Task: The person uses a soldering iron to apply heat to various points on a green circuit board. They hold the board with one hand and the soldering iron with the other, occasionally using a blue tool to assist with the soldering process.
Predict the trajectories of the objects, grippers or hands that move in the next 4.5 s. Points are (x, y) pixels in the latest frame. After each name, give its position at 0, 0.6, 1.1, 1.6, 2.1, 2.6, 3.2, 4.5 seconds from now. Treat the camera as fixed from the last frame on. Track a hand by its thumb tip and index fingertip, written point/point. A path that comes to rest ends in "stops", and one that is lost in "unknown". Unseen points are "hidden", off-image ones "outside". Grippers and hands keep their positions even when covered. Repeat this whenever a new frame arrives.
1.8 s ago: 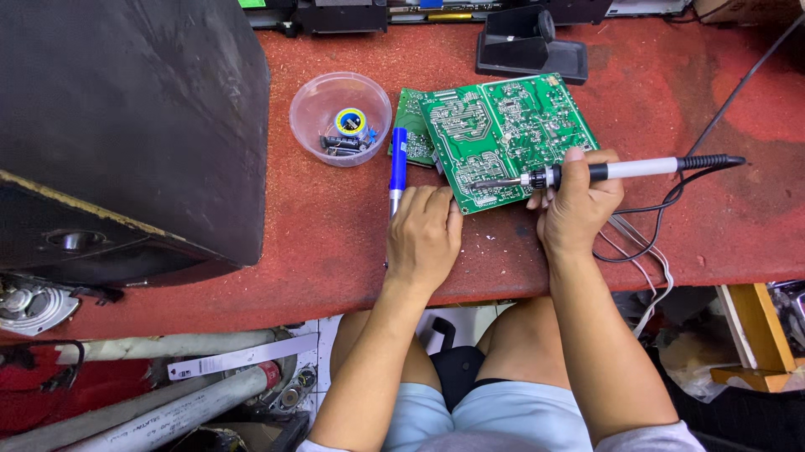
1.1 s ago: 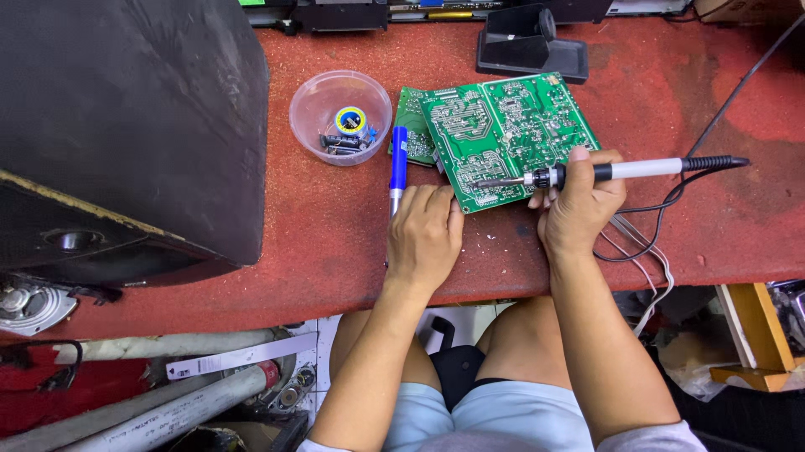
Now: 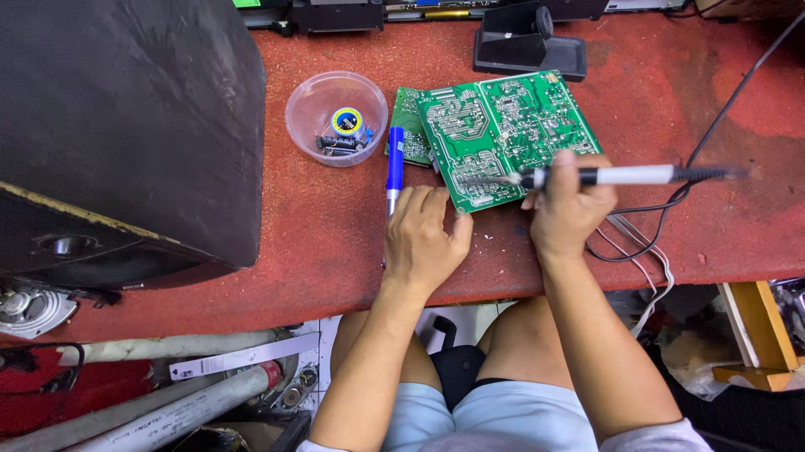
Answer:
black and white soldering iron: (599, 176) (606, 172) (626, 172) (692, 208) (701, 215) (690, 214) (673, 215) (575, 241)
large green circuit board: (507, 137) (507, 137) (508, 138) (548, 131) (576, 134) (567, 134) (549, 135) (495, 148)
left hand: (456, 207)/(449, 200) (451, 208)/(450, 198) (461, 198)/(463, 194) (556, 162)/(547, 154) (594, 166)/(588, 165) (590, 167)/(591, 149) (576, 172)/(565, 162) (488, 184)/(484, 180)
right hand: (563, 150)/(561, 170) (575, 147)/(568, 169) (602, 145)/(590, 166) (652, 149)/(687, 134) (634, 162)/(691, 144) (621, 164)/(685, 147) (612, 167)/(679, 154) (515, 201)/(568, 185)

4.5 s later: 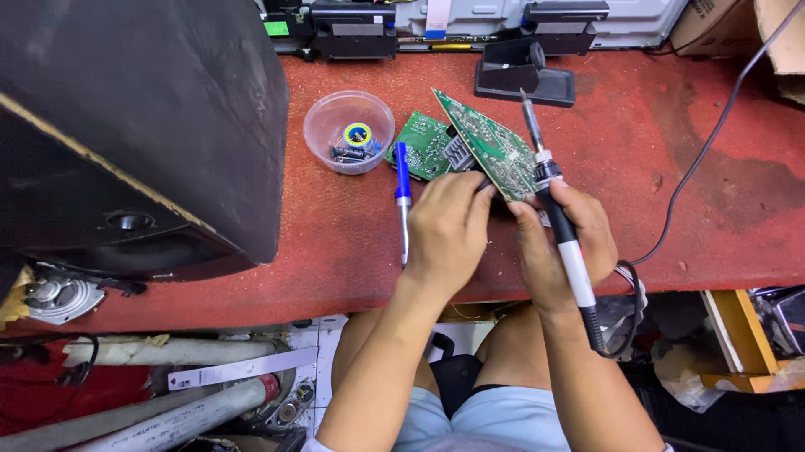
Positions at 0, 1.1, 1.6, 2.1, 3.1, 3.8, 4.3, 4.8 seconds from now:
black and white soldering iron: (565, 234) (575, 227) (558, 231) (555, 235) (554, 238) (549, 244) (577, 247) (599, 212)
large green circuit board: (496, 153) (499, 151) (500, 164) (498, 162) (498, 168) (496, 169) (482, 176) (506, 158)
left hand: (490, 184)/(486, 180) (500, 183)/(488, 184) (488, 183)/(478, 200) (482, 189)/(482, 196) (482, 203)/(479, 199) (474, 205)/(478, 203) (436, 217)/(440, 205) (476, 208)/(478, 200)
right hand: (513, 200)/(558, 185) (526, 193)/(568, 176) (513, 198)/(551, 180) (514, 205)/(546, 191) (511, 211)/(542, 198) (502, 218)/(539, 205) (556, 222)/(572, 211) (583, 193)/(597, 174)

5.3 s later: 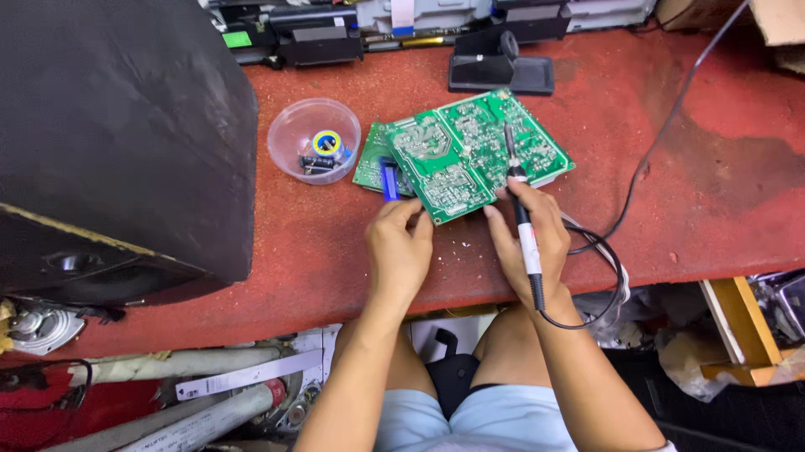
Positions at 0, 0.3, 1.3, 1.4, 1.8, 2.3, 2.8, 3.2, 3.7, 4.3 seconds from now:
black and white soldering iron: (523, 220) (519, 220) (600, 196) (609, 181) (573, 144) (553, 148) (555, 157) stops
blue and silver desoldering pump: (391, 196) (391, 196) (391, 196) (391, 196) (391, 196) (391, 196) (391, 196) (391, 196) (391, 196) (329, 174)
left hand: (425, 214)/(426, 201) (418, 226)/(410, 219) (430, 218)/(428, 210) (430, 217)/(430, 209) (425, 213)/(421, 211) (425, 215)/(421, 207) (423, 214)/(420, 207) (407, 213)/(407, 197) (385, 204)/(354, 177) (354, 202)/(338, 174)
right hand: (486, 207)/(511, 180) (486, 207)/(504, 182) (581, 176)/(569, 156) (599, 165)/(562, 149) (569, 127)/(527, 148) (542, 134)/(506, 153) (543, 144)/(508, 161) stops

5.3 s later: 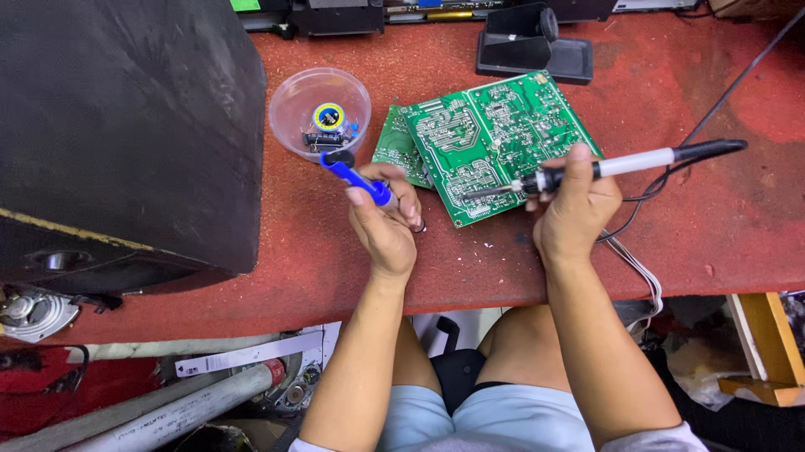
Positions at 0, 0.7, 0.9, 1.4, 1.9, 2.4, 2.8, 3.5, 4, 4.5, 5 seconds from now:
black and white soldering iron: (599, 169) (600, 168) (599, 167) (600, 165) (598, 167) (597, 167) (600, 164) (617, 167) (631, 166) (651, 146) (668, 157)
blue and silver desoldering pump: (374, 191) (367, 155) (375, 150) (378, 166) (386, 164) (377, 157) (374, 135) (421, 122) (492, 137) (383, 133) (400, 201)
left hand: (347, 191)/(398, 174) (348, 152)/(392, 142) (374, 130)/(409, 159) (330, 143)/(407, 190) (328, 130)/(414, 190) (376, 154)/(336, 97) (359, 125)/(386, 98) (419, 123)/(440, 94) (514, 162)/(493, 90) (411, 127)/(387, 98) (426, 193)/(417, 176)
right hand: (581, 147)/(547, 164) (583, 147)/(548, 162) (581, 146)/(546, 163) (583, 147)/(547, 163) (582, 146)/(546, 162) (579, 147)/(548, 166) (583, 144)/(547, 160) (606, 145)/(565, 160) (620, 144)/(578, 156) (674, 123)/(609, 136) (706, 127)/(634, 153)

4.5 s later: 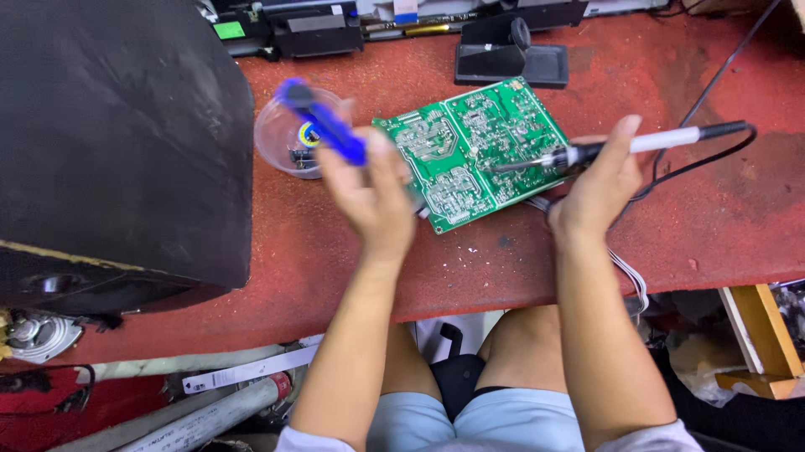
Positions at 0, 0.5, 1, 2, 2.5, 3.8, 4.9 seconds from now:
black and white soldering iron: (619, 147) (633, 157) (629, 180) (607, 215) (598, 195) (592, 206) (589, 207)
large green circuit board: (478, 153) (479, 155) (458, 172) (460, 184) (457, 190) stops
blue and silver desoldering pump: (355, 148) (384, 211) (327, 208) (345, 222) (337, 201) (368, 175) (388, 161)
left hand: (378, 142)/(355, 116) (408, 202)/(399, 186) (319, 183)/(349, 183) (325, 199)/(342, 190) (334, 180)/(322, 163) (313, 151)/(395, 202) (379, 149)/(400, 131)
right hand: (638, 123)/(580, 139) (665, 126)/(602, 154) (641, 162)/(578, 166) (620, 198)/(571, 201) (555, 175)/(559, 184) (555, 187)/(553, 201) (546, 186)/(546, 198)

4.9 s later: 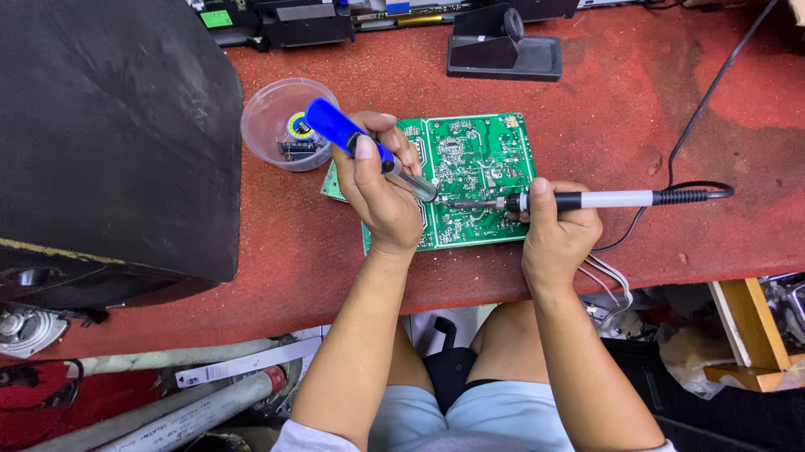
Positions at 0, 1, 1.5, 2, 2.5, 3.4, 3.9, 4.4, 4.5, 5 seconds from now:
black and white soldering iron: (580, 200) (580, 203) (581, 203) (580, 212) (578, 213) stops
left hand: (366, 139)/(387, 121) (362, 140)/(387, 124) (366, 138)/(393, 123) (367, 139)/(394, 126) (366, 139)/(395, 126) (361, 143)/(390, 130) (358, 145)/(387, 131) (356, 147)/(386, 134) (358, 149)/(387, 135) (381, 155)/(409, 142)

